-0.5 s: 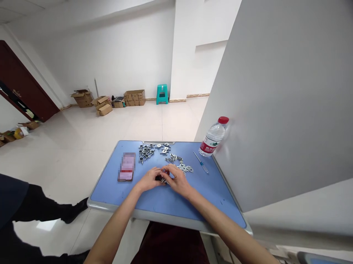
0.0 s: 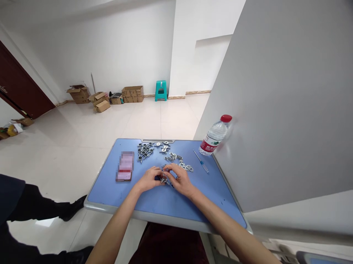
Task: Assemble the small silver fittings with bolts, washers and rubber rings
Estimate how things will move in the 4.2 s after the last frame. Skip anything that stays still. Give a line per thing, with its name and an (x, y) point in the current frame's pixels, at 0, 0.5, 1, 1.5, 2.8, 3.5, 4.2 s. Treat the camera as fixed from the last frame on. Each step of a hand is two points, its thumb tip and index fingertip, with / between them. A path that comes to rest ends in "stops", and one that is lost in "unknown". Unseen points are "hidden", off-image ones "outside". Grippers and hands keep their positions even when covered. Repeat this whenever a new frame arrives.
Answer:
right hand: (166, 172)/(163, 172) (162, 172)/(157, 171) (162, 175)/(156, 171) (166, 174)/(157, 168) (165, 172)/(159, 171) (166, 170)/(161, 169) (165, 170)/(163, 171)

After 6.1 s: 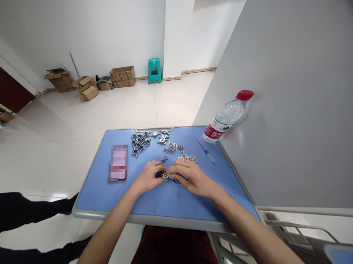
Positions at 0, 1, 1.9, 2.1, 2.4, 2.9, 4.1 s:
silver fitting: (164, 176) (165, 176) (164, 176) (164, 176) (164, 176) (163, 176) (153, 160)
left hand: (169, 178)/(166, 178) (168, 178)/(166, 177) (168, 178)/(168, 176) (167, 178)/(167, 176) (166, 177)/(166, 177) (165, 176)/(166, 176) (153, 162)/(155, 161)
right hand: (173, 173)/(168, 176) (169, 169)/(169, 169) (169, 168)/(167, 169) (172, 167)/(168, 165) (168, 169)/(163, 169) (165, 171)/(159, 172) (183, 158)/(182, 155)

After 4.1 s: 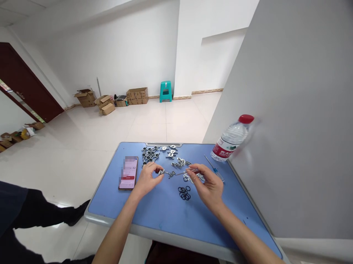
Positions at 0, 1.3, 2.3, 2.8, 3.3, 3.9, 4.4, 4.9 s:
silver fitting: (162, 172) (167, 149) hidden hidden hidden hidden hidden hidden
silver fitting with black centre: hidden hidden hidden (145, 167) (152, 184) (164, 191) stops
thin metal tool: (180, 173) (197, 166) (192, 168) stops
left hand: (161, 174)/(164, 173) (163, 152)/(167, 151) (166, 168)/(168, 169) (146, 167)/(148, 163) (155, 187)/(154, 182) (163, 194)/(163, 187) (156, 195)/(166, 187) (158, 187)/(165, 182)
right hand: (189, 171)/(189, 169) (200, 165)/(200, 162) (195, 168)/(195, 165) (194, 168)/(193, 166) (194, 169)/(193, 167) (194, 169)/(193, 167) (193, 170)/(192, 168) (193, 167)/(192, 165)

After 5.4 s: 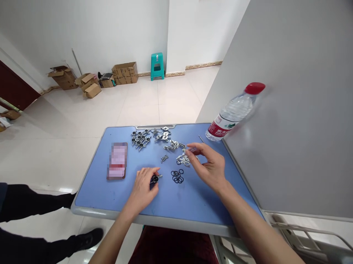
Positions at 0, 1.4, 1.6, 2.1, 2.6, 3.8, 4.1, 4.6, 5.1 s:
thin metal tool: (186, 150) (195, 161) (195, 164) hidden hidden hidden hidden hidden hidden
silver washer: hidden hidden hidden hidden hidden (185, 151) (180, 155) (161, 176) (161, 177)
left hand: (154, 183)/(161, 171) (150, 182)/(160, 170) (154, 182)/(168, 174) (163, 179)/(163, 168) (155, 168)/(154, 161) (146, 166)/(150, 164) (154, 178)/(159, 168) (158, 179)/(162, 175) (158, 179)/(161, 176)
right hand: (188, 151)/(186, 149) (192, 151)/(184, 145) (193, 150)/(185, 144) (194, 155)/(186, 155) (187, 165)/(183, 166) (187, 150)/(187, 154) (182, 156)/(182, 160) (164, 175)/(167, 177) (168, 172)/(162, 173)

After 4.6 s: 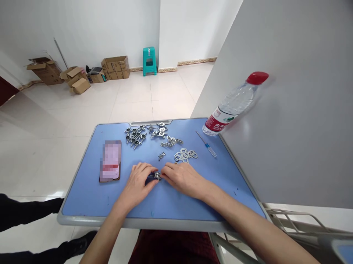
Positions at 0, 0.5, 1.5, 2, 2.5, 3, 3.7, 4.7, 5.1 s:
black rubber ring: (179, 168) (179, 168) (179, 168) (179, 168) (179, 168) (181, 168) (163, 162) (159, 175) hidden
right hand: (162, 173)/(165, 176) (166, 171)/(160, 172) (168, 168)/(165, 171) (170, 167)/(165, 166) (183, 165)/(178, 167) (185, 167)/(183, 169) (168, 162)/(166, 164) (171, 166)/(166, 168) (183, 151)/(175, 150)

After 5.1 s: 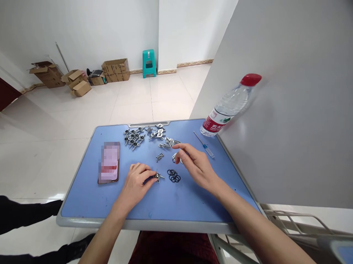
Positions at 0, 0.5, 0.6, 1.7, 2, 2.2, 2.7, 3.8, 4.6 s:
thin metal tool: hidden (167, 170) (165, 170) (172, 158) hidden hidden hidden hidden hidden
left hand: (157, 177)/(158, 175) (155, 176)/(157, 176) (155, 177)/(157, 176) (156, 176)/(159, 173) (151, 175)/(157, 172) (145, 168)/(152, 170) (147, 164)/(151, 167) stops
right hand: (180, 152)/(172, 151) (171, 157)/(166, 152) (170, 158)/(165, 153) (177, 151)/(176, 141) (183, 148)/(179, 147) (179, 154)/(174, 155) (178, 158)/(173, 155) (172, 156)/(172, 153) (170, 154)/(169, 153)

